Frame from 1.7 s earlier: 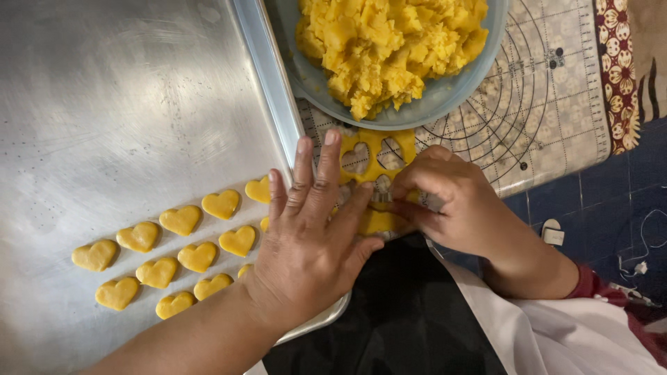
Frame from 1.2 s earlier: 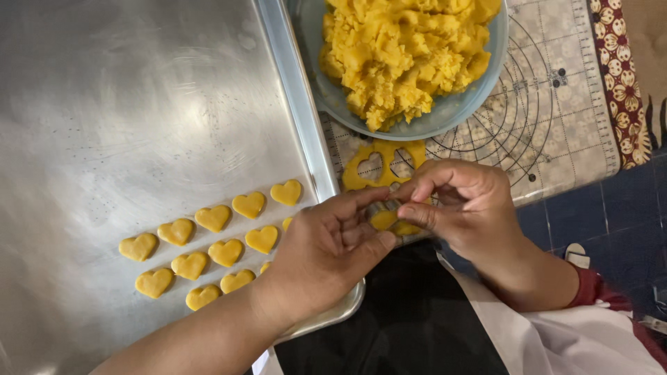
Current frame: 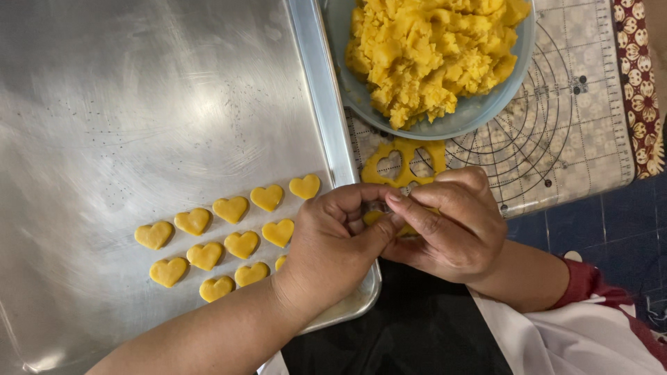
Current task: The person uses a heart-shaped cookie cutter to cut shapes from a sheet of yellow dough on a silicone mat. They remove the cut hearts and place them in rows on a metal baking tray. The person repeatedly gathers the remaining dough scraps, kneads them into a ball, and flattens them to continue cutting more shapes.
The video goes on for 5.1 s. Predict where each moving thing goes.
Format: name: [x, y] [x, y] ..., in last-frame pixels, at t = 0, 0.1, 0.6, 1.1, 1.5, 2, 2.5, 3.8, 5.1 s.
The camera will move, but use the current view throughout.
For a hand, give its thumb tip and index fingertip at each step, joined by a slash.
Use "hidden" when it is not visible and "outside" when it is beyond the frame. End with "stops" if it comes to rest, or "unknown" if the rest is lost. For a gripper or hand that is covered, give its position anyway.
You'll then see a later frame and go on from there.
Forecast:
heart-shaped metal cookie cutter: [402, 203] [402, 203] [405, 201] [400, 205] [398, 205] [390, 202] [390, 201] hidden [484, 151]
yellow dough heart: [377, 217] [376, 217] [382, 217] [377, 218] [374, 217] [372, 215] hidden [404, 205] [406, 200]
left hand: [401, 214]/[403, 196] [400, 213]/[401, 197] [405, 217]/[405, 200] [396, 213]/[401, 198] [392, 210]/[396, 197] [386, 207]/[387, 190] [381, 211]/[393, 186] [405, 224]/[396, 185] [391, 208]/[397, 191]
right hand: [372, 241]/[390, 195] [371, 241]/[389, 195] [374, 244]/[396, 196] [368, 242]/[390, 195] [365, 242]/[385, 195] [360, 234]/[376, 201] [366, 230]/[388, 195] [461, 186]/[469, 153] [414, 243]/[420, 166]

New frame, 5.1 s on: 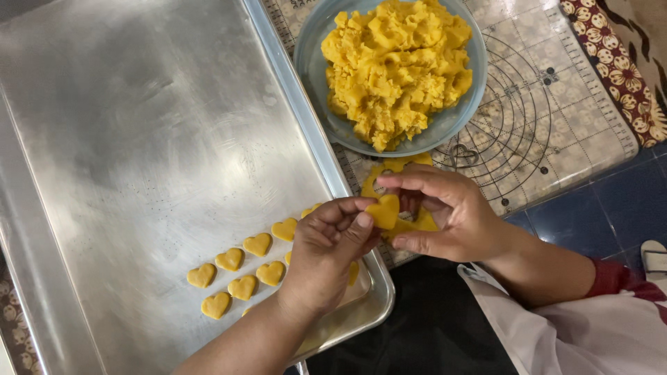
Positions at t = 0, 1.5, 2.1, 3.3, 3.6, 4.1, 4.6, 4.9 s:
yellow dough heart: [384, 211] [385, 211] [325, 258] [227, 336] [220, 336] [227, 333] stops
left hand: [369, 219]/[375, 205] [385, 226]/[375, 202] [328, 272]/[330, 254] [218, 350]/[217, 337] [216, 358]/[203, 333] [216, 360]/[209, 328] [219, 357]/[211, 333] [224, 360]/[208, 334]
right hand: [394, 245]/[384, 181] [388, 224]/[387, 204] [353, 273]/[328, 228] [225, 336]/[217, 321] [242, 336]/[236, 321] [237, 340]/[255, 321] [238, 336]/[254, 323] [208, 334]/[207, 315]

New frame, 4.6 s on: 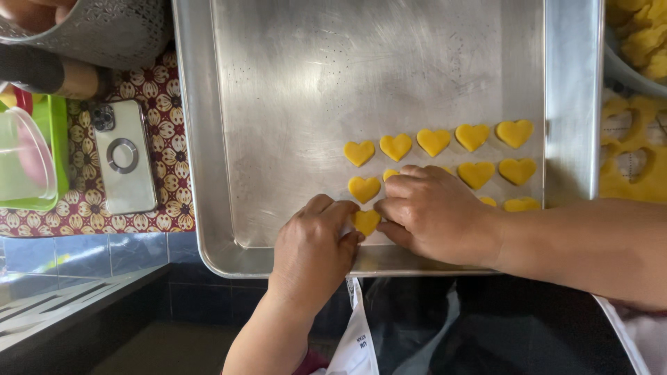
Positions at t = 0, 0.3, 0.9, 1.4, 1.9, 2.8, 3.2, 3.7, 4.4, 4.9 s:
yellow dough heart: [366, 222] [378, 221] [483, 200] stops
yellow dough sheet: [634, 149] [634, 149] [634, 149] [634, 149] [646, 146] [655, 117] outside [664, 118] [665, 137] outside
left hand: [355, 240]/[353, 214] [356, 245]/[350, 213] [331, 235]/[318, 190] [599, 204]/[633, 170] [622, 210]/[631, 174] [639, 175]/[628, 180] [609, 177]/[610, 191] [625, 166]/[622, 107] [632, 167]/[644, 96] [626, 167]/[625, 157]
right hand: [381, 227]/[404, 221] [393, 209]/[396, 189] outside outside outside [630, 176]/[664, 119] [635, 140]/[650, 143] [665, 155]/outside [642, 192]/outside outside

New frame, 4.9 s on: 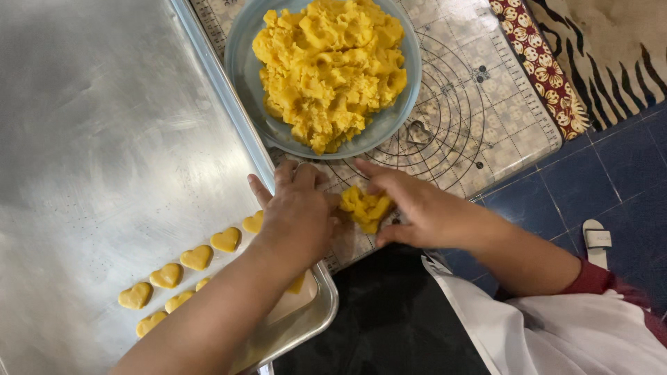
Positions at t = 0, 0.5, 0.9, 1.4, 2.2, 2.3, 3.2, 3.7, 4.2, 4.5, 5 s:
yellow dough sheet: [366, 207] [337, 206] [355, 205] [355, 205] [355, 205] [349, 207] [358, 192] stops
small lump of yellow dough: hidden hidden hidden hidden [358, 157] [357, 180] hidden hidden hidden hidden hidden
left hand: [329, 224]/[334, 212] [314, 201]/[306, 158] [322, 202]/[300, 157] [312, 198]/[301, 154] [309, 198]/[301, 152] [316, 208]/[313, 153] [345, 241]/[339, 186] [363, 249]/[342, 178] [390, 278]/[359, 200] [388, 275]/[358, 198] [335, 262]/[327, 177]
right hand: [373, 243]/[369, 189] [346, 230]/[328, 191] [336, 118]/[328, 101] [329, 101]/[290, 110] [372, 158]/[344, 138] [396, 211]/[343, 199] [363, 234]/[353, 202] [370, 229]/[354, 180] [393, 270]/[367, 199] [395, 245]/[362, 199] [389, 233]/[352, 224]

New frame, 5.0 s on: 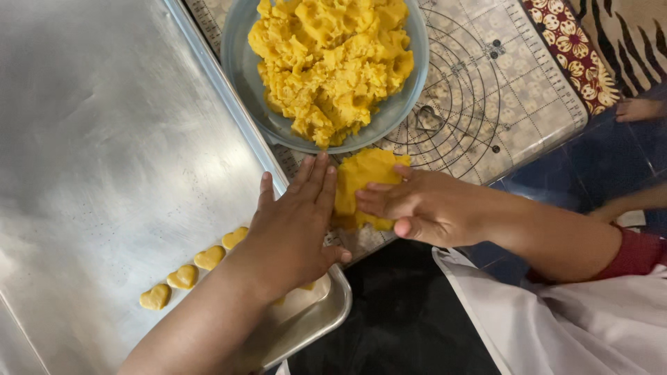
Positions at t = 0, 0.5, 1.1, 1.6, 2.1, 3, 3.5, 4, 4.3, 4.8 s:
yellow dough sheet: [369, 187] [363, 194] [367, 193] [364, 189] [357, 193] [363, 184] [359, 182] [365, 178] [364, 180] [361, 186]
left hand: [346, 256]/[334, 169] [382, 249]/[332, 165] [375, 233]/[330, 157] [353, 268]/[323, 187] [331, 280]/[314, 189] [400, 267]/[348, 182] [403, 303]/[368, 204] [384, 294]/[358, 201] [382, 289]/[367, 207] [385, 290]/[363, 198]
right hand: [399, 228]/[362, 217] [383, 229]/[360, 170] [407, 217]/[361, 161] [377, 261]/[354, 178] [378, 243]/[328, 196] [400, 233]/[370, 159] [404, 264]/[368, 204] [398, 259]/[370, 227] [402, 245]/[373, 215] [414, 221]/[378, 192]

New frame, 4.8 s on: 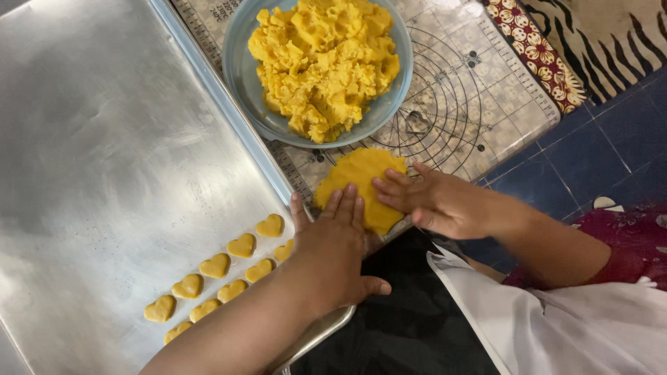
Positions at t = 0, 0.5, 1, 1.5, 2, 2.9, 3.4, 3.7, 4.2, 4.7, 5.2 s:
left hand: [390, 289]/[364, 203] [366, 296]/[342, 212] [358, 298]/[340, 237] [377, 282]/[348, 188] [399, 292]/[362, 189] [381, 270]/[328, 188] [376, 266]/[317, 179] [375, 265]/[319, 181] [372, 263]/[318, 182] [354, 268]/[309, 179] [330, 281]/[306, 182]
right hand: [414, 219]/[377, 196] [358, 225]/[335, 180] [364, 260]/[331, 212] [375, 255]/[365, 184] [399, 227]/[368, 163] [376, 255]/[358, 187] [368, 241]/[338, 177] [360, 237]/[337, 172] [372, 249]/[348, 180] [349, 251]/[328, 180] [348, 282]/[318, 210]

